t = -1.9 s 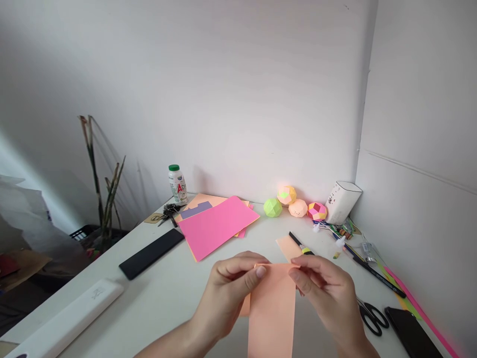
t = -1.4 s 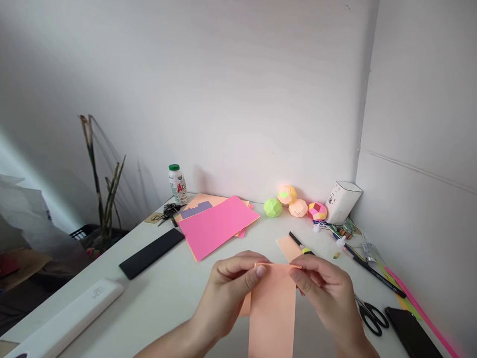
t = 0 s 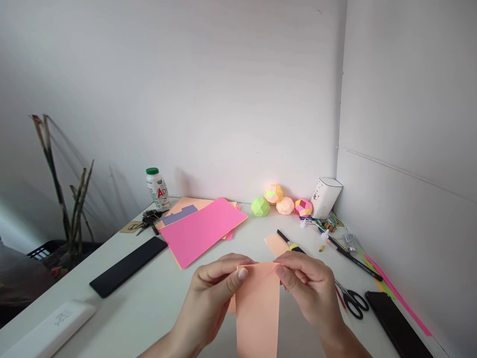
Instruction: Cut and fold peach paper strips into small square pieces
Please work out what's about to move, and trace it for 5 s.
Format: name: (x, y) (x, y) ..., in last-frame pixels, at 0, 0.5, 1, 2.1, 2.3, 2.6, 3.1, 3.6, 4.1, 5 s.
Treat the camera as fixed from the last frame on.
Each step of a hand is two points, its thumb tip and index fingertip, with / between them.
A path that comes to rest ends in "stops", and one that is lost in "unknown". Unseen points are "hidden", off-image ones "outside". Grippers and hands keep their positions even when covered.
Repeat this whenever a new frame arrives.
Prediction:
long folded peach paper strip: (258, 313) (265, 313) (268, 315) (268, 313) (268, 314) (266, 314) (268, 314) (265, 315) (264, 314) (258, 305)
left hand: (248, 267)/(250, 268) (247, 267)/(249, 258) (246, 275)/(253, 272) (247, 273)/(250, 268) (246, 272)/(250, 270) (247, 273)/(251, 270) (251, 272)/(253, 275) (251, 271)/(257, 277) (247, 270)/(258, 277) (249, 272)/(257, 269)
right hand: (278, 265)/(273, 271) (279, 263)/(274, 269) (275, 268)/(283, 267) (276, 265)/(285, 273) (277, 266)/(286, 276) (274, 270)/(279, 274) (277, 267)/(279, 274) (277, 270)/(278, 277) (277, 270)/(276, 276) (281, 268)/(275, 269)

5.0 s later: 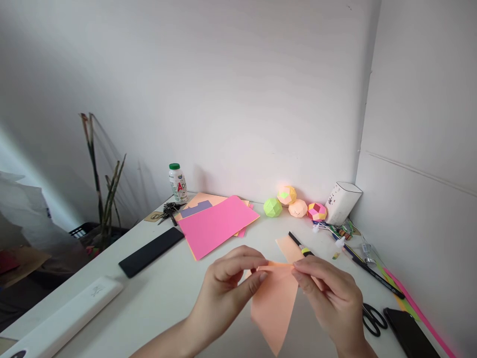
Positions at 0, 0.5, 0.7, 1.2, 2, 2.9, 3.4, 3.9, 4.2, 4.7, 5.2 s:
long folded peach paper strip: (275, 305) (272, 314) (271, 312) (271, 313) (275, 314) stops
left hand: (266, 271)/(274, 269) (266, 268)/(266, 249) (266, 266)/(269, 266) (264, 263)/(270, 267) (260, 266)/(267, 270) (263, 267)/(268, 273) (260, 270)/(267, 275) (262, 267)/(268, 275) (261, 269)/(267, 279) (262, 269)/(270, 274) (261, 269)/(270, 273)
right hand: (298, 271)/(293, 271) (298, 273)/(293, 275) (298, 276)/(293, 274) (297, 273)/(291, 274) (292, 269)/(294, 276) (293, 272)/(297, 280) stops

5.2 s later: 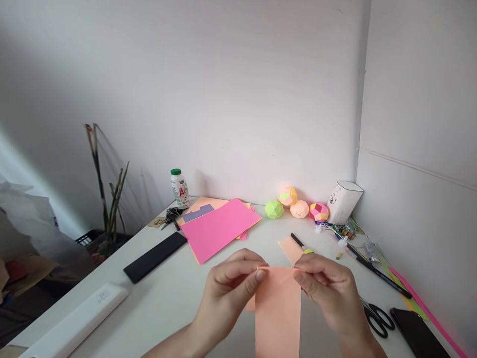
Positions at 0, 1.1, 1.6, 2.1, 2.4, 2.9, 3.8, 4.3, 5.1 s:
long folded peach paper strip: (278, 315) (279, 315) (262, 330) (260, 334) (261, 333) (263, 334) (283, 309) (286, 311) (292, 321)
left hand: (263, 271)/(271, 274) (263, 272)/(272, 278) (277, 281)/(278, 300) (276, 282)/(278, 300) (275, 281)/(278, 300) (276, 279)/(268, 298) (262, 271)/(262, 289) (257, 273)/(260, 289) (259, 279)/(257, 299)
right hand: (296, 273)/(299, 278) (297, 270)/(302, 282) (280, 284)/(275, 286) (282, 282)/(287, 291) (281, 280)/(283, 290) (284, 279)/(286, 286) (299, 275)/(297, 277) (303, 278)/(299, 275) (304, 269)/(297, 269)

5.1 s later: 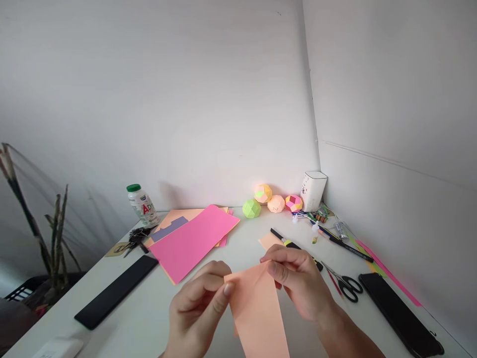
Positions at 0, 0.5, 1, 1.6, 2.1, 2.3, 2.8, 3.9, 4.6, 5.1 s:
long folded peach paper strip: (259, 316) (272, 328) (274, 328) (271, 337) (238, 357) outside outside outside outside outside
left hand: (226, 284)/(224, 305) (249, 288)/(247, 305) (248, 277)/(241, 299) (232, 286)/(220, 317) (189, 351)/outside (190, 353)/outside outside outside outside outside
right hand: (267, 263)/(261, 264) (251, 278)/(244, 287) (248, 280)/(248, 292) (235, 293)/(235, 303) (284, 309)/(281, 309) (295, 345)/(292, 333) outside outside outside outside/(269, 346)

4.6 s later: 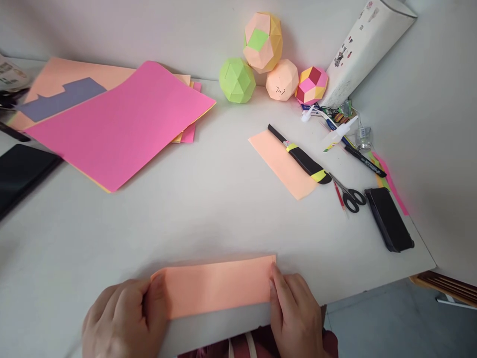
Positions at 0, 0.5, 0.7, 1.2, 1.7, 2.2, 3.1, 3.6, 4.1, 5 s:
left hand: (160, 279)/(155, 298) (158, 281)/(153, 301) (158, 281)/(153, 303) (160, 278)/(156, 294) (157, 282)/(159, 272) (176, 295)/(195, 280) (211, 293)/(193, 259) (211, 295)/(194, 259) (207, 294)/(205, 260) (208, 292)/(204, 258)
right hand: (278, 285)/(270, 264) (280, 283)/(267, 257) (282, 284)/(267, 255) (283, 282)/(268, 253) (273, 275)/(265, 274) (274, 280)/(267, 262) (289, 283)/(276, 263) (275, 273)/(273, 258) (283, 278)/(266, 253) (279, 274)/(266, 250)

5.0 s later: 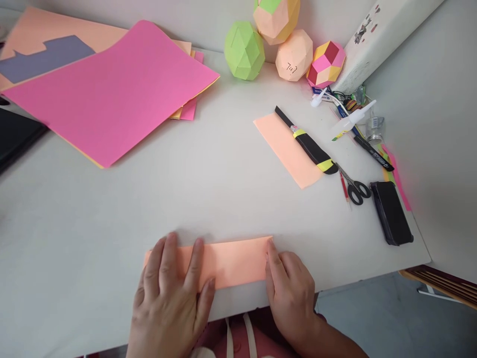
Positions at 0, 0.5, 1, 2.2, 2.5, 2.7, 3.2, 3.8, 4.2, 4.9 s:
left hand: (206, 274)/(204, 241) (207, 274)/(201, 240) (206, 272)/(214, 242) (220, 282)/(231, 243) (220, 282)/(228, 244) (220, 282)/(228, 244) (222, 281)/(234, 247) (220, 280)/(225, 241) stops
right hand: (278, 261)/(268, 236) (279, 259)/(266, 236) (280, 256)/(266, 236) (274, 263)/(265, 248) (279, 262)/(267, 246) (280, 260)/(267, 248) (193, 327)/(208, 264) (248, 302)/(263, 244) (268, 270)/(273, 248) (273, 258)/(271, 248)

